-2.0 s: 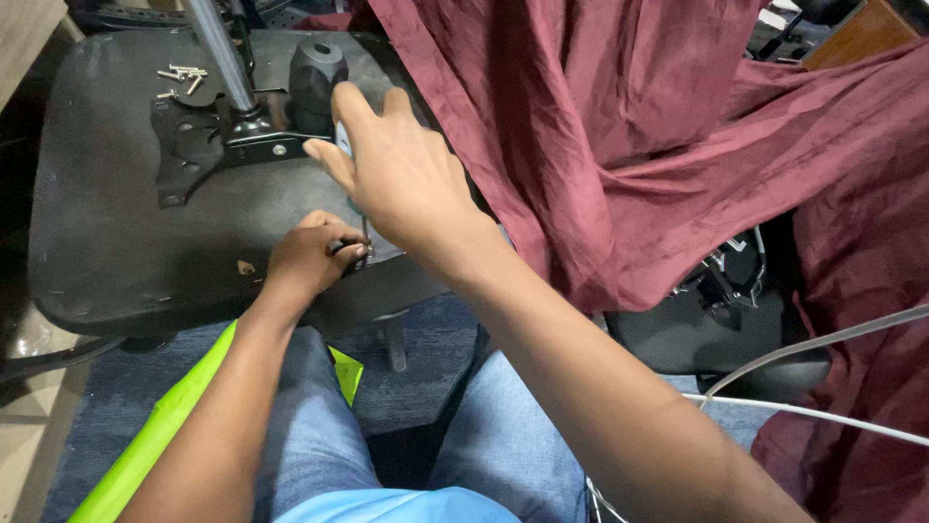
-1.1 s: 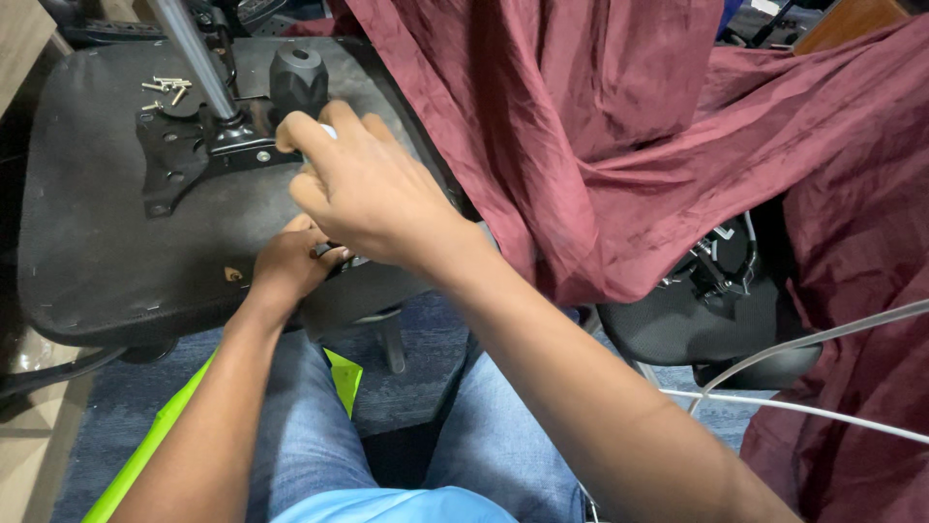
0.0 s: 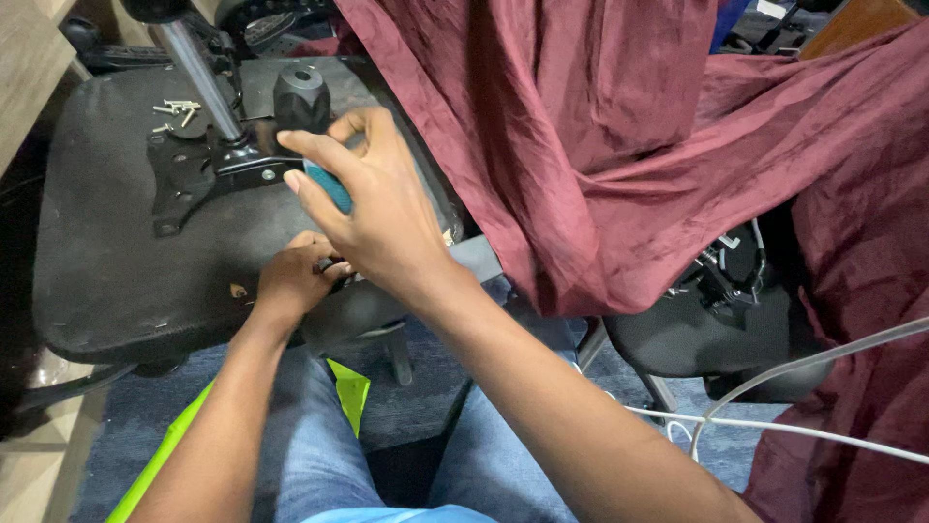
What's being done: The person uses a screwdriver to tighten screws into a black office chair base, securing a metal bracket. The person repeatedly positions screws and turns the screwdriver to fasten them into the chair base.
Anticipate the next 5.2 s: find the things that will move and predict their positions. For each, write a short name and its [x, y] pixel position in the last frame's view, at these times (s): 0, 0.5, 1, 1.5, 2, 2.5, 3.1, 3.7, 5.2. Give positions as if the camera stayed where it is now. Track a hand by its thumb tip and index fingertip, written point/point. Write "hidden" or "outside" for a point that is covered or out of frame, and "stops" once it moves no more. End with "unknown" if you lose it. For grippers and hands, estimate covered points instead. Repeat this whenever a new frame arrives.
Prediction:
teal-handled screwdriver: [331, 190] [326, 171] [347, 204] [361, 199] [341, 196] [340, 205] [346, 206] [297, 173] [336, 196]
right hand: [298, 184]/[289, 135] [309, 171]/[338, 142] [333, 186]/[324, 153] [332, 148]/[370, 105] [326, 185]/[319, 145] [278, 149]/[324, 141] [320, 176]/[329, 139] [276, 181]/[274, 118] [315, 161]/[323, 99]

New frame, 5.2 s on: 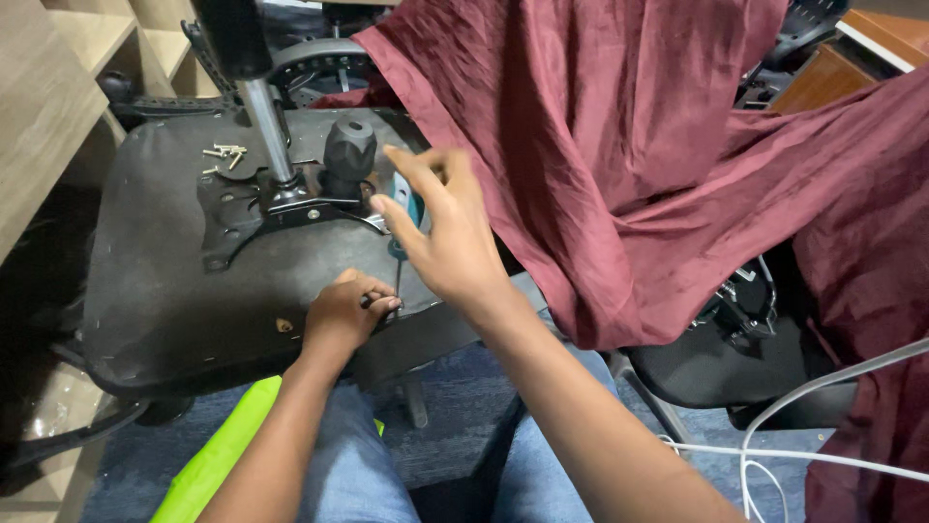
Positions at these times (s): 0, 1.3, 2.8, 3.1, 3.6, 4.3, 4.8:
teal-handled screwdriver: [399, 235] [405, 249] [375, 225] [362, 223] [365, 210] [380, 238] [356, 198]
left hand: [396, 302]/[390, 295] [389, 303]/[388, 294] [354, 319]/[349, 298] [370, 315]/[362, 303] [371, 311]/[365, 293] [385, 314]/[381, 309] [384, 312]/[376, 308]
right hand: [382, 205]/[392, 153] [384, 195]/[427, 185] [357, 233]/[375, 184] [334, 230]/[341, 165] [355, 211]/[344, 164] [359, 220]/[375, 187] [330, 210]/[330, 158]

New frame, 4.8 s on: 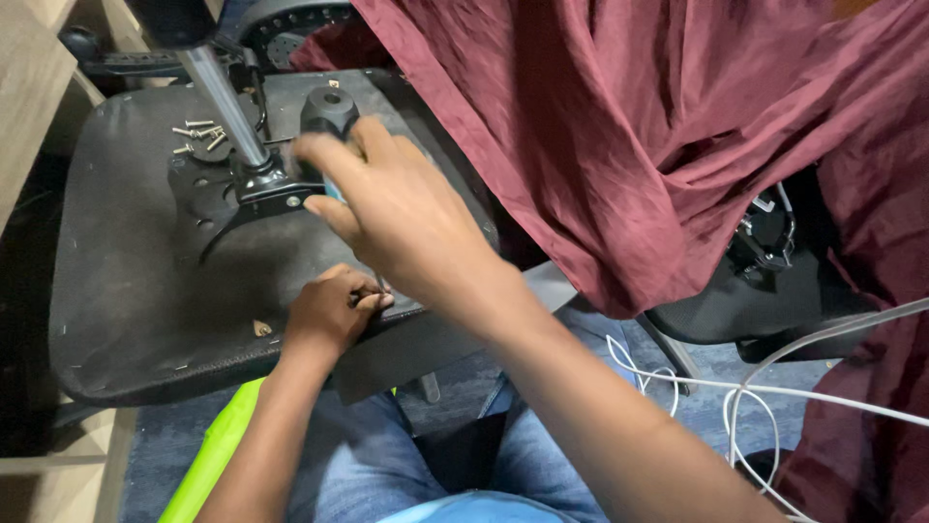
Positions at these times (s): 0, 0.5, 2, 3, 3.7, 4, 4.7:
teal-handled screwdriver: [338, 196] [290, 249] [349, 243] [375, 240] [369, 231] [379, 239] [363, 218]
left hand: [386, 298]/[378, 292] [372, 270]/[355, 237] [363, 302]/[357, 286] [353, 294]/[351, 284] [357, 292]/[357, 285] [358, 292]/[356, 282] [369, 289]/[366, 277]
right hand: [309, 213]/[301, 149] [292, 289]/[261, 219] [325, 245]/[313, 187] [347, 236]/[326, 176] [342, 235]/[331, 186] [338, 235]/[330, 193] [364, 241]/[335, 175]

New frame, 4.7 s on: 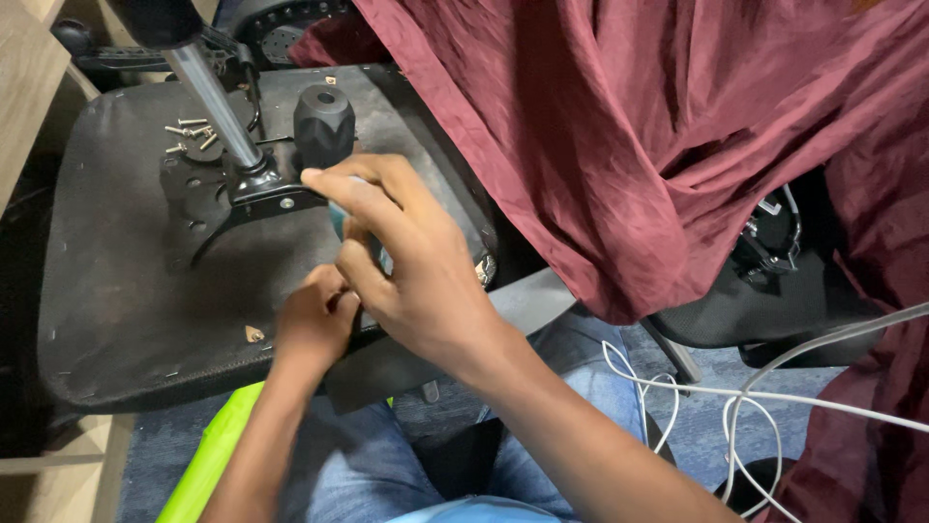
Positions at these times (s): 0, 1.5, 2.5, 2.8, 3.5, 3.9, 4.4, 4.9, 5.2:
teal-handled screwdriver: [345, 227] [370, 264] [353, 235] [352, 249] [345, 237] [350, 244] [361, 243] stops
left hand: [360, 293]/[357, 281] [372, 280]/[368, 231] [380, 284]/[343, 206] [387, 275]/[336, 209] [370, 297]/[362, 284] [361, 304]/[360, 286] [367, 308]/[364, 291] [359, 304]/[358, 289] [352, 293]/[350, 241]
right hand: [348, 249]/[314, 182] [388, 259]/[366, 226] [369, 278]/[325, 238] [336, 272]/[348, 224] [338, 257]/[345, 219] [335, 263]/[303, 187] [326, 260]/[322, 202] [341, 246]/[317, 184] [331, 240]/[325, 194]

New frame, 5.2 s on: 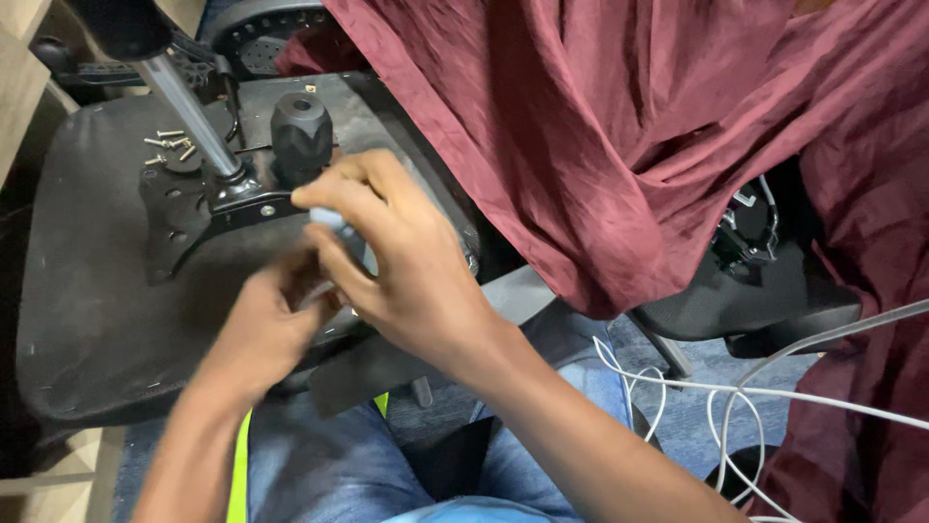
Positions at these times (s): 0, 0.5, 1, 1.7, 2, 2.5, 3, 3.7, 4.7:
teal-handled screwdriver: [343, 237] [338, 236] [335, 241] [358, 232] [351, 238] [315, 229] [305, 257] [313, 258] [348, 228]
left hand: [340, 295]/[337, 244] [350, 273]/[340, 215] [340, 267]/[328, 218] [354, 266]/[336, 209] [348, 281]/[333, 226] [334, 279]/[314, 219] [339, 266]/[293, 240] [363, 267]/[341, 205] [392, 238]/[354, 173]
right hand: [312, 240]/[304, 194] [314, 237]/[306, 190] [318, 253]/[302, 187] [339, 234]/[336, 184] [320, 257]/[321, 178] [317, 258]/[299, 195] [292, 286]/[285, 217] [286, 291]/[282, 223] [324, 234]/[337, 142]

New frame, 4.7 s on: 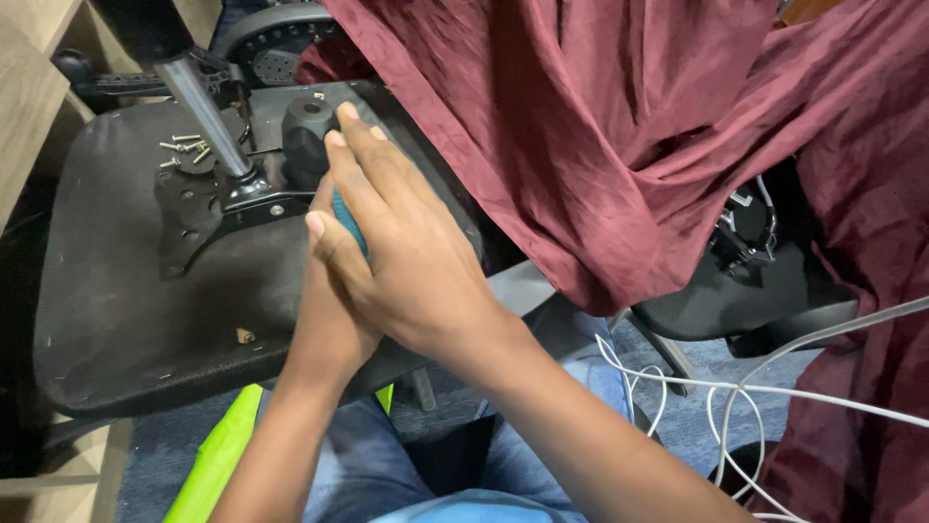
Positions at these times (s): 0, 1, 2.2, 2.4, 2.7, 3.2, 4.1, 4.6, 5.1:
teal-handled screwdriver: [348, 222] [360, 242] [401, 233] [435, 238] [463, 281] [460, 285] stops
left hand: [391, 232]/[355, 169] [378, 247]/[368, 222] [358, 293]/[362, 273] [365, 312]/[364, 291] [383, 311]/[360, 304] [380, 318]/[368, 294] [377, 308]/[372, 296] [377, 314]/[372, 289] [374, 309]/[364, 295]
right hand: [325, 227]/[338, 139] [349, 228]/[337, 158] [430, 185]/[419, 139] [499, 143]/[489, 118] [478, 185]/[460, 177] [463, 190]/[439, 187] [457, 187]/[436, 188] stops

